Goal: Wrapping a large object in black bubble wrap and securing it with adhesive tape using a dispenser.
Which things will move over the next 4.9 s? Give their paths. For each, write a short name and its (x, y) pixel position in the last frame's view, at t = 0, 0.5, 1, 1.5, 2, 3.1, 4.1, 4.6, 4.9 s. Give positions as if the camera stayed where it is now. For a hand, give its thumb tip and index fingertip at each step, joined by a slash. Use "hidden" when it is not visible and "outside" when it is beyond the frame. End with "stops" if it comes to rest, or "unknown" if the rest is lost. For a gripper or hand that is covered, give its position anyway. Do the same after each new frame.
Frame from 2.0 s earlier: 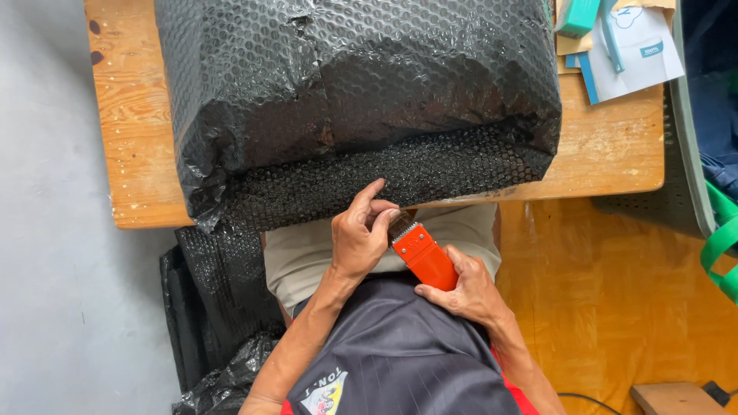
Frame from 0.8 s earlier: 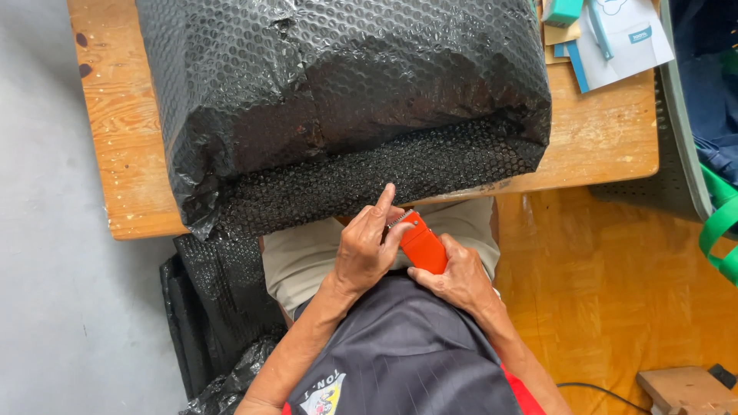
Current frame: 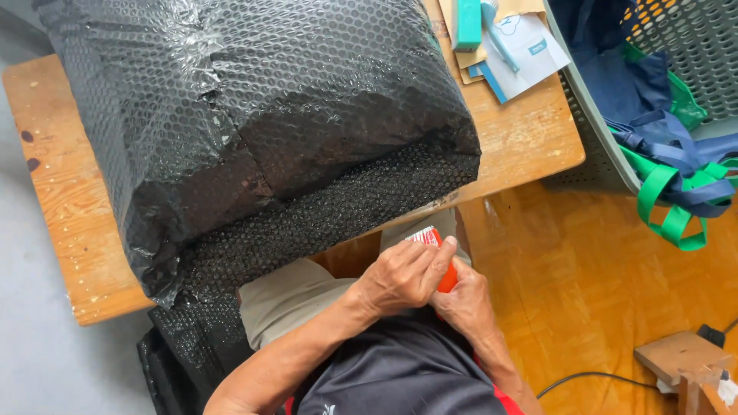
orange tape dispenser: (439, 261) (532, 195) (539, 124) (544, 133) (544, 133) (544, 133) (543, 143) (420, 267) (400, 273)
short clear tape strip: hidden (433, 231) (429, 238) (428, 235) (437, 238) (499, 200) stops
left hand: (436, 262)/(455, 240) (428, 246)/(408, 199) (386, 225)/(399, 205) (375, 219)/(397, 203) (402, 233)/(405, 200) (406, 229)/(384, 195) (402, 233)/(399, 213) (360, 223)/(394, 216) (373, 235)/(373, 220)
right hand: (422, 286)/(437, 279) (499, 213)/(540, 210) (505, 143)/(543, 136) (477, 199)/(480, 188) (441, 236)/(442, 233) (504, 184)/(511, 193) (518, 165)/(554, 168) (418, 289)/(424, 288) (393, 298)/(400, 294)

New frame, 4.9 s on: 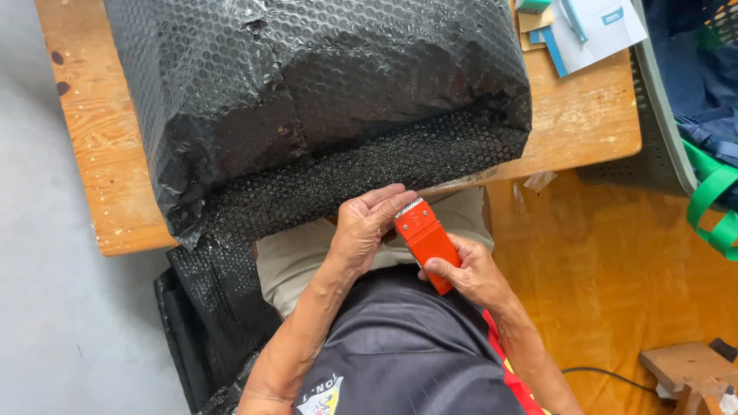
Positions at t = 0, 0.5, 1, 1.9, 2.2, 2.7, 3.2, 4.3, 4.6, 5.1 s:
orange tape dispenser: (428, 242) (418, 241) (415, 245) (441, 246) (521, 202) (585, 85) (591, 94) stops
short clear tape strip: hidden hidden hidden hidden (456, 222) (421, 197) (420, 194) (458, 203) (597, 172) (603, 165)
left hand: (405, 200)/(404, 186) (391, 199)/(384, 183) (375, 185)/(368, 169) (436, 242)/(451, 218) (460, 244)/(467, 222) (400, 203)/(405, 168) (366, 188)/(405, 162) (386, 235)/(370, 143) (385, 212)/(363, 149) (399, 208)/(376, 154)
right hand: (416, 267)/(422, 264) (407, 277)/(421, 259) (407, 279)/(422, 264) (419, 271)/(430, 268) (491, 220)/(517, 226) (549, 98)/(597, 110) (554, 114)/(601, 91) (470, 211)/(474, 212) (599, 166)/(605, 182) (599, 160)/(604, 176)

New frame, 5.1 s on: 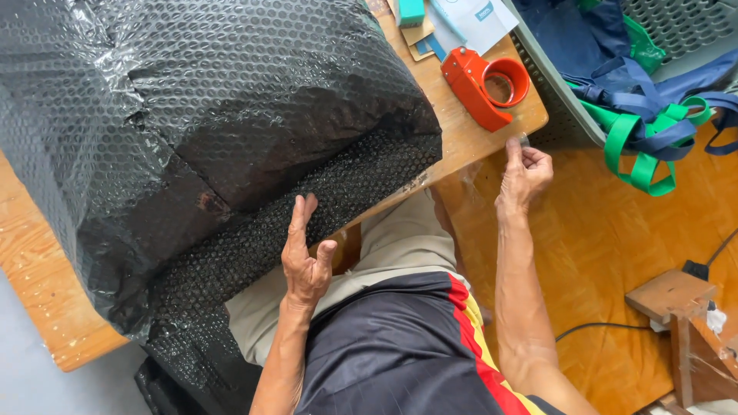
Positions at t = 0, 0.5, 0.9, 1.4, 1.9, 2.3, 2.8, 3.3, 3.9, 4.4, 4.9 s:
orange tape dispenser: (483, 86) (481, 82) (488, 107) (374, 258) (364, 266) (362, 272) (364, 272) (361, 271) (363, 267) stops
short clear tape strip: (521, 141) (517, 144) (514, 147) (508, 151) stops
left hand: (334, 242)/(298, 196) (341, 240)/(307, 199) (338, 234)/(333, 202) (303, 234)/(332, 211) (327, 236)/(317, 219) (323, 238)/(306, 220) (320, 236)/(304, 217) (318, 233)/(301, 215) (323, 237)/(301, 215) (323, 236)/(299, 214) (315, 231)/(294, 211)
right hand: (516, 137)/(526, 150) (462, 103)/(490, 92) (471, 127)/(500, 124) (370, 278)/(377, 272) (366, 302)/(371, 270) (366, 304)/(372, 278) (366, 303)/(373, 279) (366, 300)/(369, 275) stops

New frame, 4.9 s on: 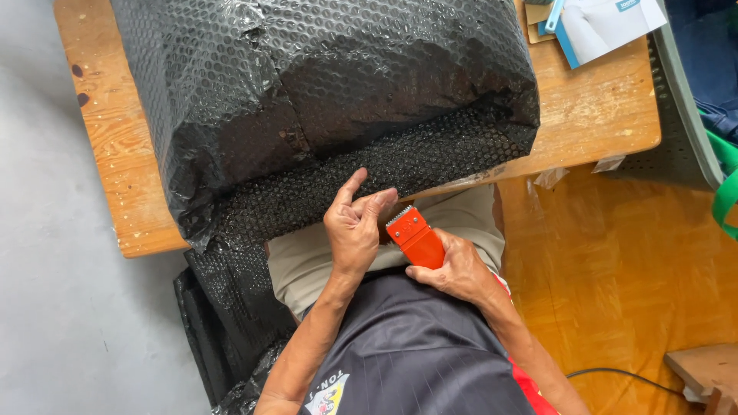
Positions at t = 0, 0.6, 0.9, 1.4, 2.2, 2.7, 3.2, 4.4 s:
orange tape dispenser: (415, 239) (418, 235) (423, 235) (478, 211) (593, 68) (596, 81) stops
short clear tape strip: hidden hidden hidden hidden (405, 198) (404, 198) (401, 200) (388, 198)
left hand: (381, 195)/(364, 170) (403, 210)/(385, 178) (410, 216)/(412, 197) (461, 255)/(462, 239) (387, 210)/(394, 167) (341, 192)/(395, 162) (345, 216)/(386, 165) (314, 228)/(365, 159)
right hand: (410, 271)/(422, 254) (409, 266)/(424, 251) (406, 260)/(420, 246) (459, 234)/(478, 226) (544, 85)/(595, 80) (442, 189)/(446, 174) (409, 206)/(418, 195) (420, 217)/(407, 211)

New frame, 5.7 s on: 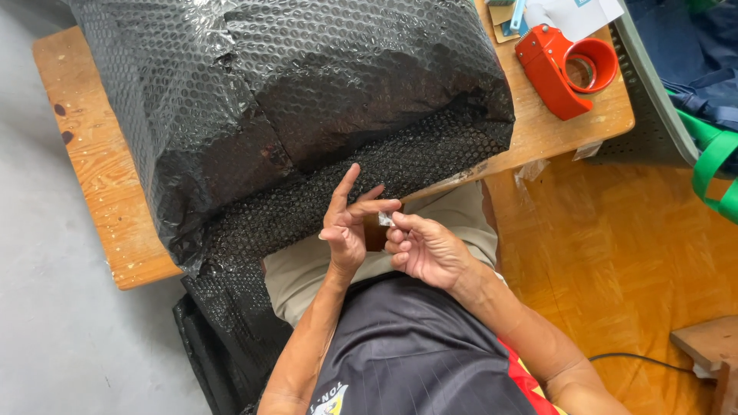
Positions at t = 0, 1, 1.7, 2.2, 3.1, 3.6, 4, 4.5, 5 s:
short clear tape strip: (386, 219) (562, 162) (612, 144) (614, 144) stops
left hand: (316, 241)/(352, 165) (350, 233)/(369, 175) (355, 215)/(366, 172) (399, 204)/(382, 178) (394, 242)/(388, 182) (372, 197)/(376, 175) (404, 212)/(384, 186) (399, 230)/(382, 195) (383, 246)/(371, 219)
right hand: (391, 213)/(390, 224) (570, 157)/(565, 173) (617, 133)/(623, 147) (572, 144)/(592, 137) (406, 212)/(404, 214) (407, 229)/(414, 220) (408, 226)/(407, 210) (554, 82)/(595, 59) (546, 95)/(587, 108)

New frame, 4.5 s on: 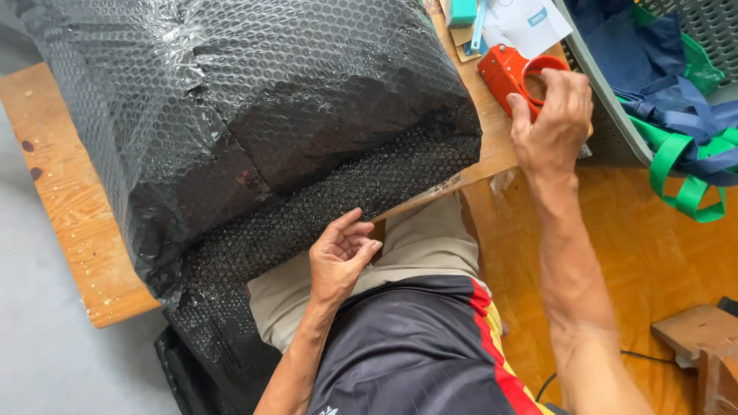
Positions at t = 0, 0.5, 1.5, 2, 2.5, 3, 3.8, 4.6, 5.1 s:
orange tape dispenser: (518, 81) (531, 88) (405, 240) (385, 253) (379, 263) (375, 263) (376, 263) (377, 263) (378, 258)
left hand: (377, 244)/(358, 211) (363, 262)/(350, 236) (342, 266)/(346, 246) (343, 258)/(335, 259) (318, 225)/(324, 203) (321, 233)/(326, 213) (337, 232)/(316, 212) (345, 234)/(317, 206) (343, 228)/(313, 204)
right hand: (512, 96)/(545, 74) (506, 108)/(544, 118) (421, 251)/(412, 250) (386, 273)/(383, 270) (376, 290)/(376, 279) (368, 290)/(375, 282) (367, 292)/(374, 282) (372, 289)/(381, 277) (376, 294)/(386, 268)

